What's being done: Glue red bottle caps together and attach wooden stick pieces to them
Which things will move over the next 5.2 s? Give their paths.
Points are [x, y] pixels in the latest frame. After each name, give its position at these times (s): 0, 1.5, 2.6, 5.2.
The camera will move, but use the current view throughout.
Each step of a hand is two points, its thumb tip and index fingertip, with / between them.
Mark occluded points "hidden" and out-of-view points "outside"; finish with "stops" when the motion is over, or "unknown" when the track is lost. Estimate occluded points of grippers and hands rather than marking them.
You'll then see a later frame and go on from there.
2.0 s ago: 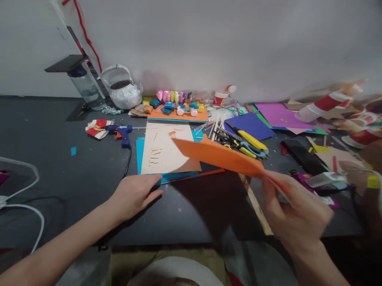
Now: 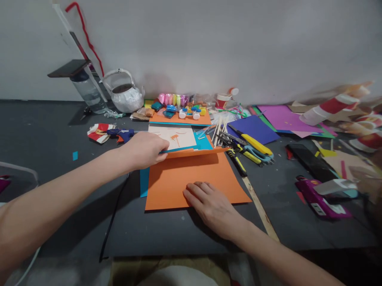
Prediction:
orange paper sheet: [192, 183] [188, 184] [217, 187] [217, 187]
paper stack with beige top sheet: [178, 141] [177, 155] [162, 156] [162, 156]
paper stack with magenta top sheet: [288, 119] [288, 119] [288, 119] [284, 112]
left hand: [164, 153]/[159, 154] [163, 179]/[158, 177] [203, 150]/[205, 152] unknown
right hand: [193, 199]/[185, 193] [201, 188]/[196, 183] [193, 165]/[193, 161] [275, 131]/[274, 125]

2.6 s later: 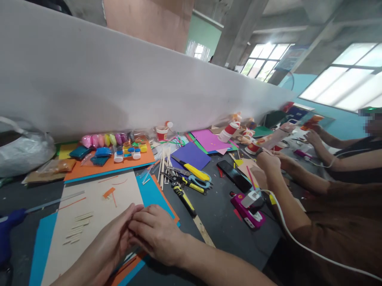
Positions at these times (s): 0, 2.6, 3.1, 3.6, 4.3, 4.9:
right hand: [127, 242]/[128, 231] [205, 152]/[203, 147] [208, 148]/[208, 145] [208, 148]/[209, 145] [202, 150]/[201, 146] [203, 151]/[202, 148]

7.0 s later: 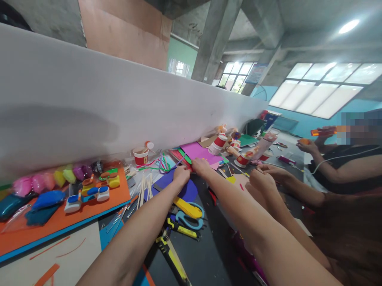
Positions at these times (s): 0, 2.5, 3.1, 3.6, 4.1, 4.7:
red paper pack in plastic sleeve: [182, 160] outside hidden hidden hidden hidden
right hand: [191, 169]/[193, 164] outside outside outside outside outside

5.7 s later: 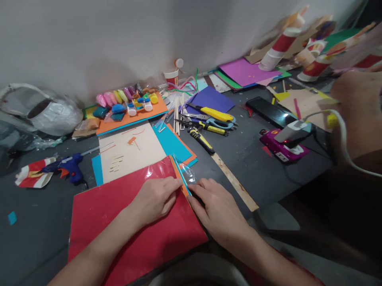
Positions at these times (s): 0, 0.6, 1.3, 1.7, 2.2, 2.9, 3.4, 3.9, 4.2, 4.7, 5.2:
light green paper: hidden hidden [180, 176] [183, 180] [185, 188] [188, 201] [183, 191] [185, 194] [187, 199] [189, 200] [190, 206]
left hand: [173, 190]/[181, 188] [175, 191]/[185, 184] [175, 192]/[183, 188] [175, 192]/[184, 186] [173, 190]/[184, 184] [168, 194]/[180, 188] [168, 195]/[178, 191] [169, 194]/[179, 190] [170, 193]/[180, 189] [169, 194]/[179, 190] [172, 196]/[177, 195]
right hand: [190, 194]/[188, 194] [190, 198]/[183, 194] [190, 190]/[187, 191] [189, 187]/[185, 190] [184, 188]/[183, 194] [181, 188]/[182, 186] [186, 193]/[178, 179] [185, 192]/[175, 181] [183, 185]/[175, 183] [182, 182]/[177, 173] [183, 183]/[176, 172]

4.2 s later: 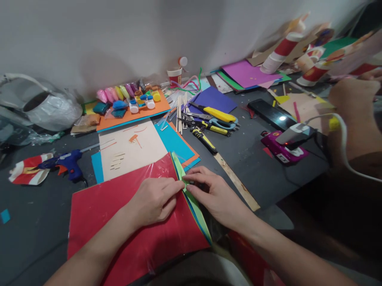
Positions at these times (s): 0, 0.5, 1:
right hand: [187, 184]/[179, 182] [186, 181]/[180, 172] [188, 182]/[180, 171]

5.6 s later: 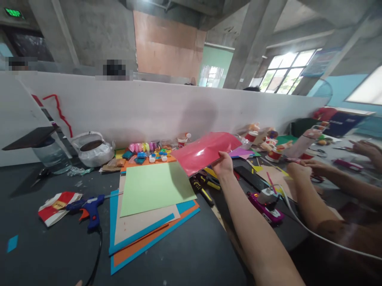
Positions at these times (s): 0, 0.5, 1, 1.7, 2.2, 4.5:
paper stack with beige top sheet: [146, 222] [146, 222] [146, 222] [146, 222] [146, 222] [146, 190]
light green paper: [156, 188] [156, 188] [156, 188] [156, 184] [155, 181] outside
right hand: [218, 146]/[214, 146] [217, 141]/[216, 140] [190, 161]/[190, 158] [182, 184]/[186, 178] [176, 191]/[174, 184] outside

